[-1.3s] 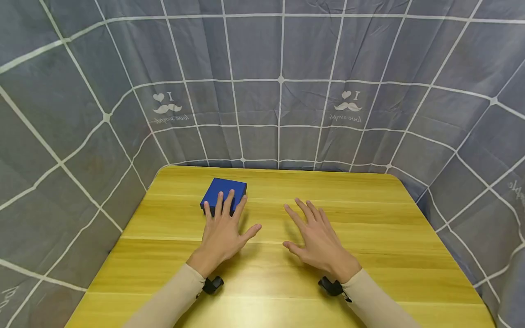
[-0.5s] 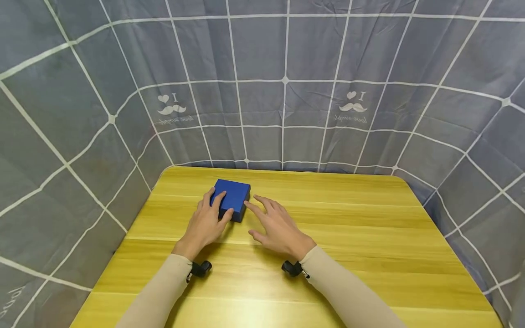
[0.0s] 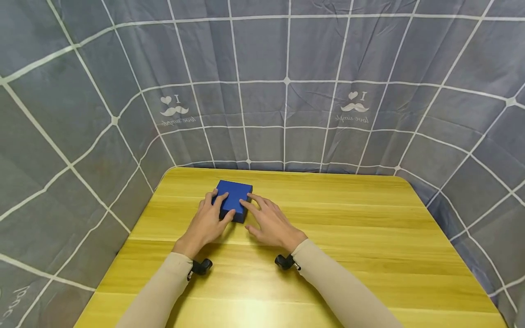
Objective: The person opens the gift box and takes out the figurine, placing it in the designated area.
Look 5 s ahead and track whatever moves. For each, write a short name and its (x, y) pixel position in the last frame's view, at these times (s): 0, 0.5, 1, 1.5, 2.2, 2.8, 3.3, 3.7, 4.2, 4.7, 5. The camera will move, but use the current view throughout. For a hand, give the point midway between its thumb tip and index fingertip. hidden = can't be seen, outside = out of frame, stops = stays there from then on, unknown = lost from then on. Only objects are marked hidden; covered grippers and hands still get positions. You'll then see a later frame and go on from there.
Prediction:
blue gift box lid: (234, 197) (241, 203) (255, 210) (269, 216) (283, 221) (292, 225) stops
dark blue gift box base: (238, 218) (245, 224) (257, 232) (269, 238) (284, 240) (294, 242) (296, 242) (294, 241) (294, 238) (292, 234) (290, 224)
left hand: (228, 203) (235, 210) (247, 219) (261, 227) (275, 231) (278, 234) (277, 230) (276, 225) stops
right hand: (239, 214) (245, 216) (260, 224) (275, 232) (291, 236) (302, 240) (304, 231) (303, 227) stops

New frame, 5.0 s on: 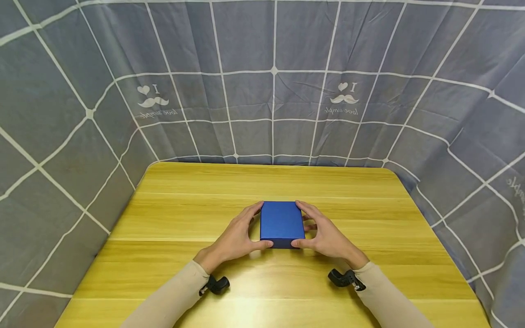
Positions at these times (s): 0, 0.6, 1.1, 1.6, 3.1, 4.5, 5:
blue gift box lid: (282, 221) (278, 214) (256, 207) (231, 204) (216, 203) (216, 209) (216, 209)
left hand: (265, 222) (261, 216) (238, 203) (213, 196) (196, 209) (216, 212) (243, 218)
right hand: (291, 222) (288, 212) (269, 201) (247, 198) (227, 212) (242, 209) (261, 214)

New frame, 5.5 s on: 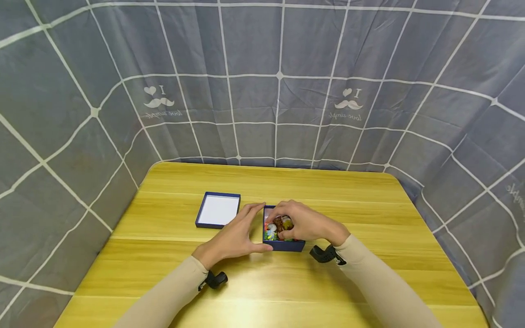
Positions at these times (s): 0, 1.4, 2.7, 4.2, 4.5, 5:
light blue figurine: (272, 230) (272, 230) (278, 221) (291, 211) (294, 210) (302, 210)
right hand: (270, 231) (268, 235) (269, 222) (285, 215) (290, 214) (299, 213)

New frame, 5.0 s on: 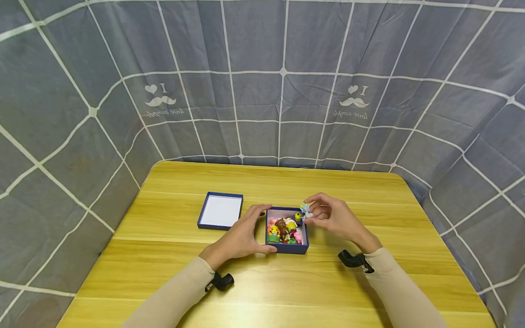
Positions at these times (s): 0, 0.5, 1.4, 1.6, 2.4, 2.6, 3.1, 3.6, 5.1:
light blue figurine: (306, 211) (313, 210) (317, 216) stops
right hand: (303, 215) (310, 214) (314, 216) (314, 217) (315, 212) (313, 210) (293, 224) (279, 232) (277, 219)

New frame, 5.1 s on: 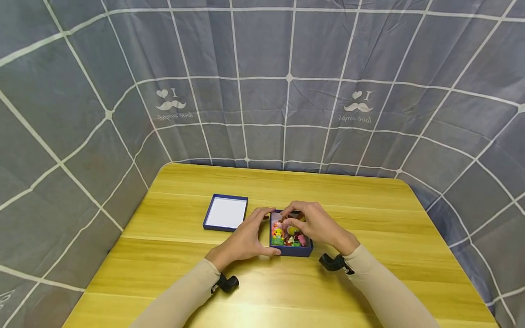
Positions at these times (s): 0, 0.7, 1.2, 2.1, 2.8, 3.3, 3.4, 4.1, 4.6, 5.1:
brown deer figurine: (287, 222) (293, 217) (298, 218) (305, 219) (315, 216) (329, 216) (333, 216) (340, 220) stops
right hand: (281, 221) (284, 217) (288, 215) (299, 214) (311, 210) (327, 210) (329, 210) (338, 213) stops

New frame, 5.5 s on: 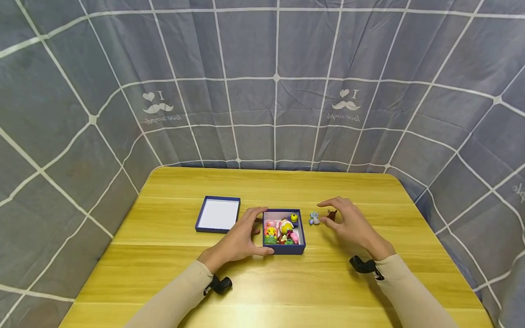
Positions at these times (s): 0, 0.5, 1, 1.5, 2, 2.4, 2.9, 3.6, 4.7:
right hand: (317, 213) (307, 218) (298, 226) (291, 234) (287, 238) (287, 239) (287, 239) (288, 237) (291, 230)

